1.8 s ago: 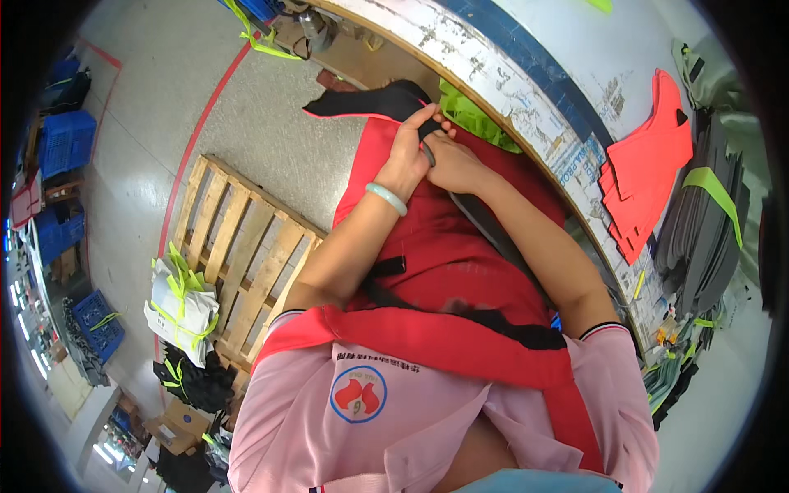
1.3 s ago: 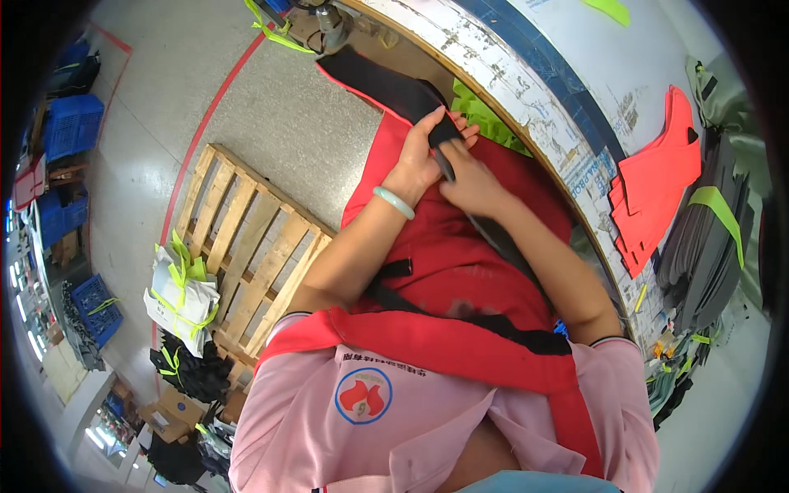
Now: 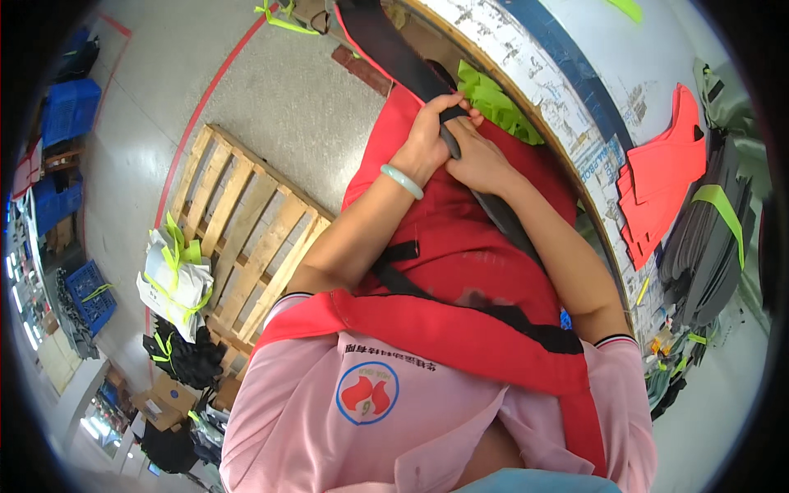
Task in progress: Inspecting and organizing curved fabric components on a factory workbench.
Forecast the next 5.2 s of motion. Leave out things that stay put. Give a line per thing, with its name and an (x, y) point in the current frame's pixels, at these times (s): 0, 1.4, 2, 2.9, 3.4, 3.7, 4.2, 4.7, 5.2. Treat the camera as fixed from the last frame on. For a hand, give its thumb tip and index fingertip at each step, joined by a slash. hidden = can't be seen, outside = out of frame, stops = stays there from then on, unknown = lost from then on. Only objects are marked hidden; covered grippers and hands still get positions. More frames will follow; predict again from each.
black and red curved fabric sleeve: (397, 59) (399, 64) (411, 74) (410, 67) (420, 71) stops
grey foam padding strip: (488, 202) (475, 198) (461, 171) (457, 160) (447, 142) (445, 140) (449, 136) (454, 156) (453, 152)
right hand: (455, 159)/(443, 117) (456, 169)/(449, 137) (457, 184)/(453, 150) (458, 175)/(447, 125) (451, 155)/(446, 122) (452, 159)/(443, 113) (454, 149)/(446, 122) (455, 174)/(452, 140) (457, 175)/(449, 138)

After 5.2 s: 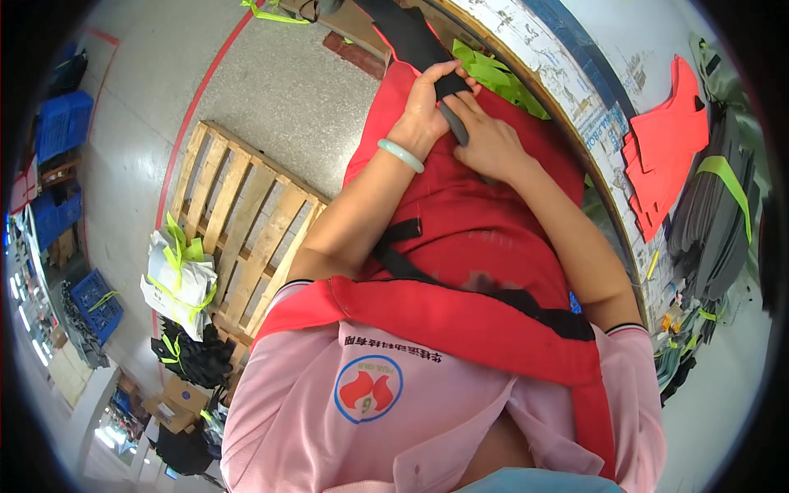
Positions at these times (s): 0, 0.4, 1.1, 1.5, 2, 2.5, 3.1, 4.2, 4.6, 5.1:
black and red curved fabric sleeve: (414, 43) (414, 44) (417, 44) (409, 41) (415, 40) (409, 36) (421, 36) (330, 43) (546, 17) (706, 56)
grey foam padding strip: (455, 124) (455, 123) (459, 136) (460, 133) (460, 134) (446, 119) (441, 116) hidden hidden hidden
left hand: (453, 65)/(462, 68) (449, 63)/(459, 68) (453, 65)/(461, 71) (442, 57)/(456, 64) (441, 60)/(461, 69) (443, 64)/(455, 68) (445, 69)/(463, 74) (399, 83)/(407, 76) (511, 172)/(529, 170) (604, 160)/(585, 190)
right hand: (460, 147)/(449, 110) (461, 144)/(455, 112) (464, 154)/(454, 116) (469, 159)/(453, 105) (476, 139)/(457, 114) (464, 140)/(450, 111) (453, 130)/(445, 108) (446, 151)/(430, 144) (522, 88)/(476, 67) (697, 52)/(665, 32)

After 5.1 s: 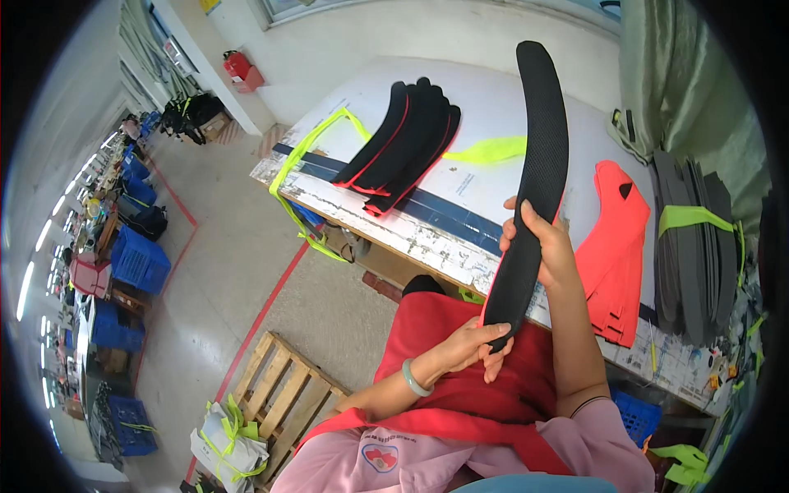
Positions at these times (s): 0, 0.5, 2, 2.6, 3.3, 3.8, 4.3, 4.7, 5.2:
black and red curved fabric sleeve: (542, 187) (516, 216) (358, 275) (373, 282) (381, 284) (375, 296) (384, 317) (386, 315) (391, 315)
left hand: (506, 323)/(502, 348) (468, 322)/(482, 324) (412, 291)/(412, 283) (430, 302)/(428, 294) (445, 338)/(448, 326) (402, 304)/(405, 300) (371, 286)/(370, 281) (360, 277)/(364, 278) (387, 289)/(387, 288)
right hand: (528, 199)/(511, 205) (506, 203)/(488, 205) (502, 286)/(498, 300) (435, 364)/(439, 363) (454, 326)/(453, 332) (437, 353)/(447, 350) (453, 361)/(462, 358) (452, 361)/(462, 358) (443, 359)/(456, 356)

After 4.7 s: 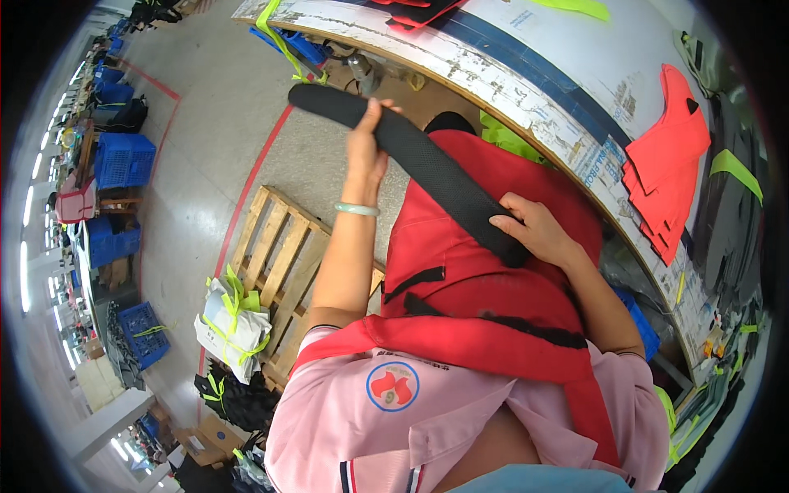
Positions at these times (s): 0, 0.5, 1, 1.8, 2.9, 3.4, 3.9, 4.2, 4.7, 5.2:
black and red curved fabric sleeve: (414, 153) (421, 153) (429, 122) (436, 214) (470, 232) (499, 235) (483, 237) (466, 245) (460, 249) (470, 253)
small metal needle: hidden hidden hidden hidden hidden hidden (562, 222) (543, 223) stops
left hand: (380, 103)/(385, 105) (416, 120)/(414, 120) (458, 137)/(452, 131) (491, 174)/(486, 167) (524, 195)/(523, 195) (559, 197)/(560, 198) (538, 218)/(544, 212) (525, 225)/(532, 218) (522, 237)/(530, 229) (535, 228)/(541, 225)
right hand: (496, 221)/(506, 219) (486, 217)/(499, 215) (472, 184)/(477, 191) (497, 115)/(495, 105) (592, 202)/(591, 199) (680, 270)/(682, 272) (574, 238)/(563, 235) (554, 230)/(546, 228) (548, 238)/(542, 242) (547, 234)/(540, 249)

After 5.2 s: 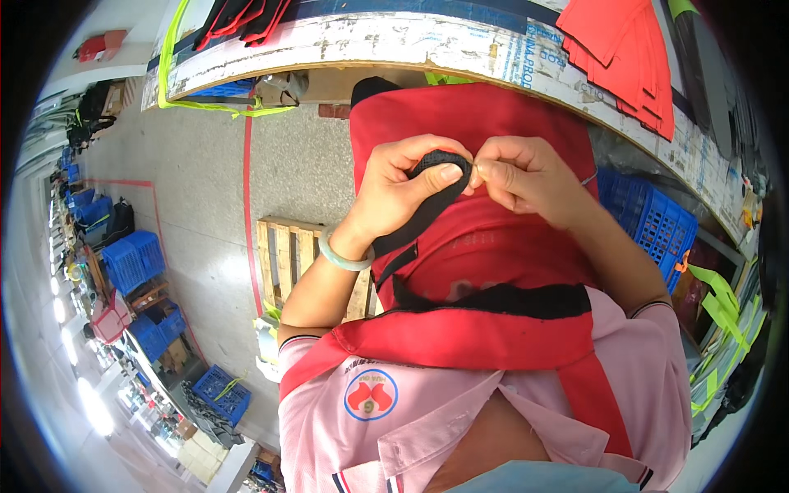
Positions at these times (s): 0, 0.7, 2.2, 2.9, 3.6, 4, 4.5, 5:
black and red curved fabric sleeve: (397, 234) (371, 229) (423, 214) (314, 124) (302, 114) (299, 109) (304, 138) (314, 126)
small metal needle: (473, 166) (471, 184) hidden hidden hidden hidden hidden hidden
left hand: (462, 172)/(470, 165) (468, 201)/(471, 184) (489, 165)/(480, 99) (228, 25)/(250, 29) (391, 163)/(394, 153) (372, 143)/(378, 132) (353, 127)/(364, 115) (375, 125)/(394, 116)
right hand: (483, 171)/(484, 190) (488, 187)/(494, 187) (519, 130)/(511, 125) (400, 183)/(394, 186) (396, 171)/(411, 177) (411, 152)/(423, 156) (422, 139)/(417, 135) (438, 124)/(433, 126)

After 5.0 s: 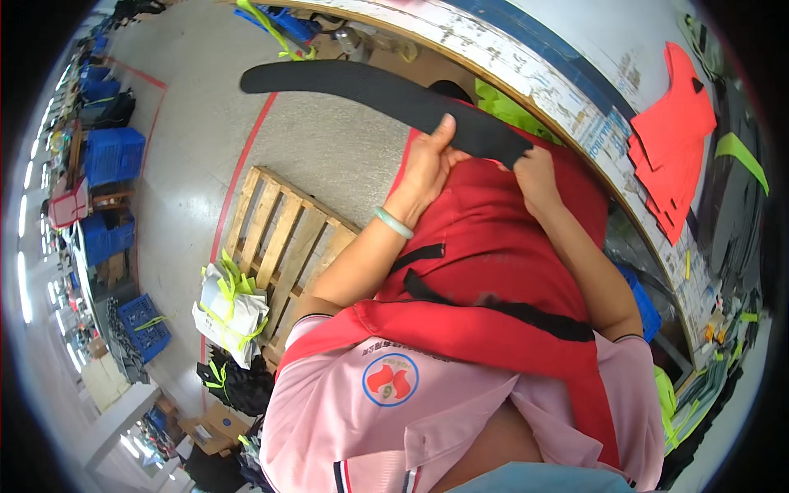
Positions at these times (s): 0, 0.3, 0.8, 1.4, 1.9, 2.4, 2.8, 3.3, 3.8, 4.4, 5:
black and red curved fabric sleeve: (392, 95) (408, 117) (416, 127) (419, 137) (422, 152) (422, 145) (409, 113) (412, 77) (536, 25) outside outside
left hand: (452, 123)/(469, 125) (449, 126)/(464, 126) (348, 100)/(366, 96) (338, 106)/(350, 103) (341, 114)/(351, 113) (345, 102)/(358, 102) (473, 164)/(477, 163) (489, 172)/(490, 162) (514, 163)/(518, 159) (423, 4)/(436, 13) (487, 107)/(496, 111)
right hand: (501, 151)/(495, 150) (504, 143)/(495, 146) (510, 170)/(506, 167) (511, 180)/(503, 167) (517, 195)/(507, 178) (517, 187)/(508, 185) (541, 144)/(528, 146) (497, 165)/(502, 174) (538, 137)/(524, 148) (537, 139)/(526, 137) (650, 152)/(654, 133)

